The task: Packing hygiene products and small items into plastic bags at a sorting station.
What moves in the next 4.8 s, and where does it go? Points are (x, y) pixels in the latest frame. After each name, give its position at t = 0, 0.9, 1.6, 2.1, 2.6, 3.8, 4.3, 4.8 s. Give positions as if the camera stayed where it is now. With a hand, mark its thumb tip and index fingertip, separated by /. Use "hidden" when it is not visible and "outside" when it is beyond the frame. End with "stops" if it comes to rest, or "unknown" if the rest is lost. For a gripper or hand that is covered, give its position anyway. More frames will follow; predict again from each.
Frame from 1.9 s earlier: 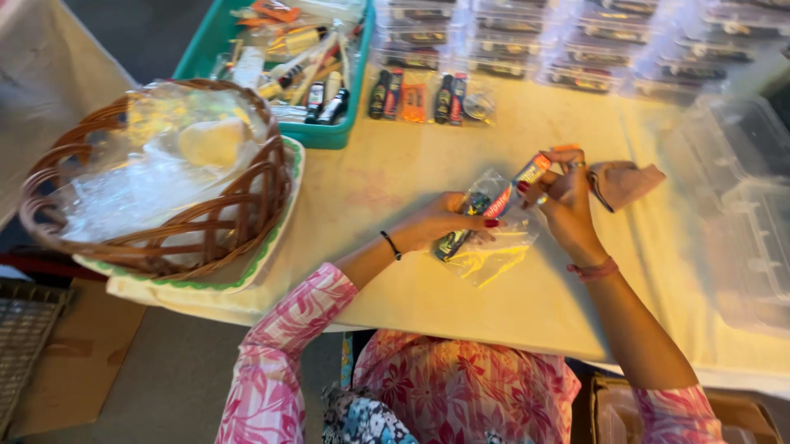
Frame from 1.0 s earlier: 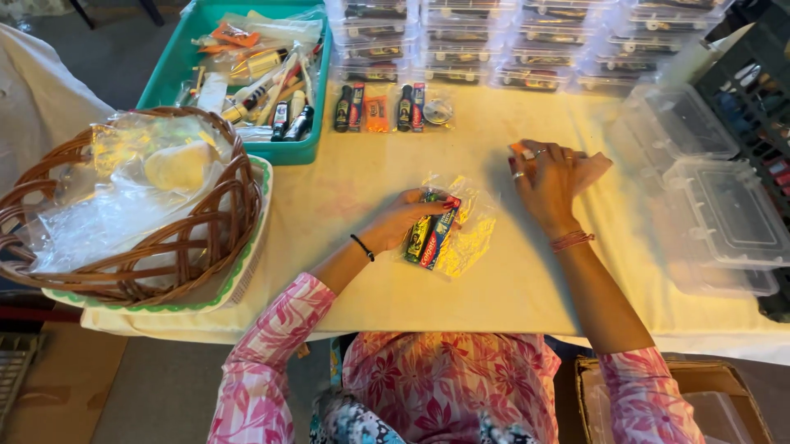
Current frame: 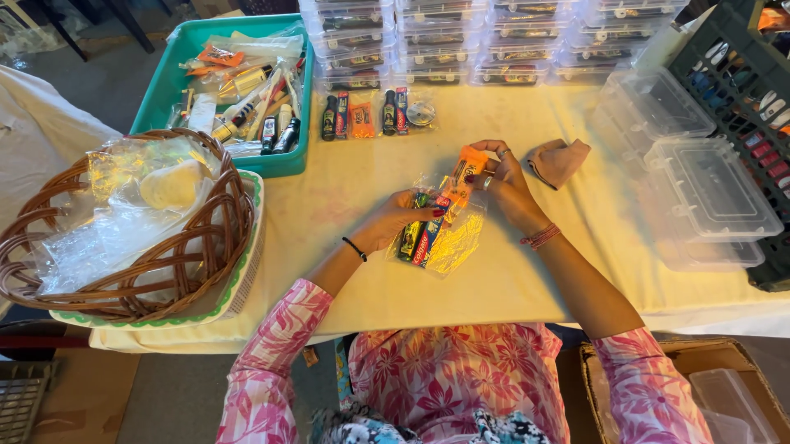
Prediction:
clear plastic bag: (442, 231) (436, 226) (436, 194) (438, 191) (435, 197) (447, 196) (444, 197) (450, 213)
red and blue toothpaste pack: (428, 236) (426, 233) (425, 203) (429, 194) (432, 200) (443, 203) (442, 205) (445, 216)
orange soap packet: (464, 178) (458, 227) (454, 208) (455, 205) (454, 210) (464, 212) (463, 211) (471, 225)
small dark bottle with green label: (411, 233) (410, 227) (407, 208) (411, 199) (410, 203) (422, 207) (421, 207) (425, 219)
left hand: (437, 213)/(444, 203) (435, 206)/(441, 196) (419, 189)/(423, 167) (395, 167)/(416, 153) (404, 177)/(421, 170) (398, 177)/(393, 168) (407, 185)/(412, 157) (407, 182)/(414, 177)
right hand: (480, 183)/(479, 147) (470, 203)/(466, 199) (459, 216)/(450, 197) (472, 199)/(457, 188) (469, 188)/(460, 168) (491, 172)/(504, 156) (479, 184)/(470, 158) (486, 180)/(478, 176)

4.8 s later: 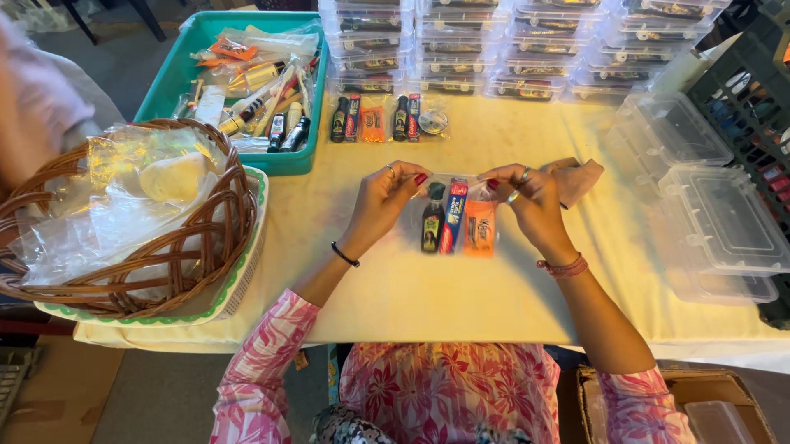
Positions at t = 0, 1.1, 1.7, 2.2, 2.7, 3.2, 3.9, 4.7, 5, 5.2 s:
clear plastic bag: (458, 215) (453, 214) (493, 123) (480, 95) (534, 3) stops
red and blue toothpaste pack: (453, 217) (452, 213) (491, 118) (478, 91) outside stops
orange soap packet: (479, 228) hidden hidden (499, 96) (547, 6) stops
small dark bottle with green label: (432, 220) (424, 221) (463, 128) (445, 83) outside stops
small dark bottle with green label: (296, 136) (296, 136) (296, 136) (296, 136) (296, 136) (296, 136) (296, 136) (350, 40) (454, 130) (463, 113)
left hand: (417, 181)/(424, 176) (404, 193)/(398, 189) (408, 198)/(401, 188) (427, 168)/(421, 156) (472, 121)/(468, 103) (478, 201)/(484, 185) (445, 3)/outside (368, 18)/(354, 10) (455, 103)/(463, 83) (460, 96)/(456, 78)
right hand: (496, 184)/(488, 179) (432, 260)/(430, 216) (469, 154)/(470, 117) (457, 125)/(454, 86) (504, 111)/(520, 75) (544, 133)/(580, 111) (573, 92)/(598, 67) (546, 31)/(567, 2) outside outside

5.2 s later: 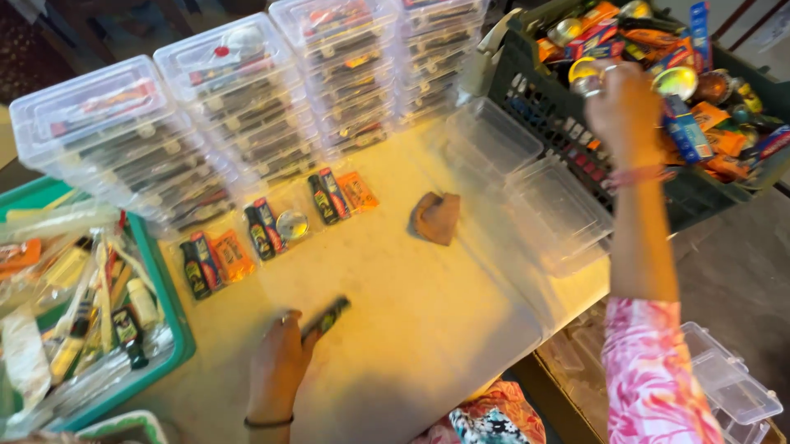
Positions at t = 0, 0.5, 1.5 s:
small dark bottle with green label: (326, 321) (325, 313) (302, 320)
blue toothpaste box: (619, 104) (613, 66) (345, 274)
left hand: (315, 337)/(300, 315) (317, 318)/(305, 298) (380, 311)/(369, 281)
right hand: (592, 82)/(596, 72) (609, 76)/(625, 38) (435, 152)/(442, 133)

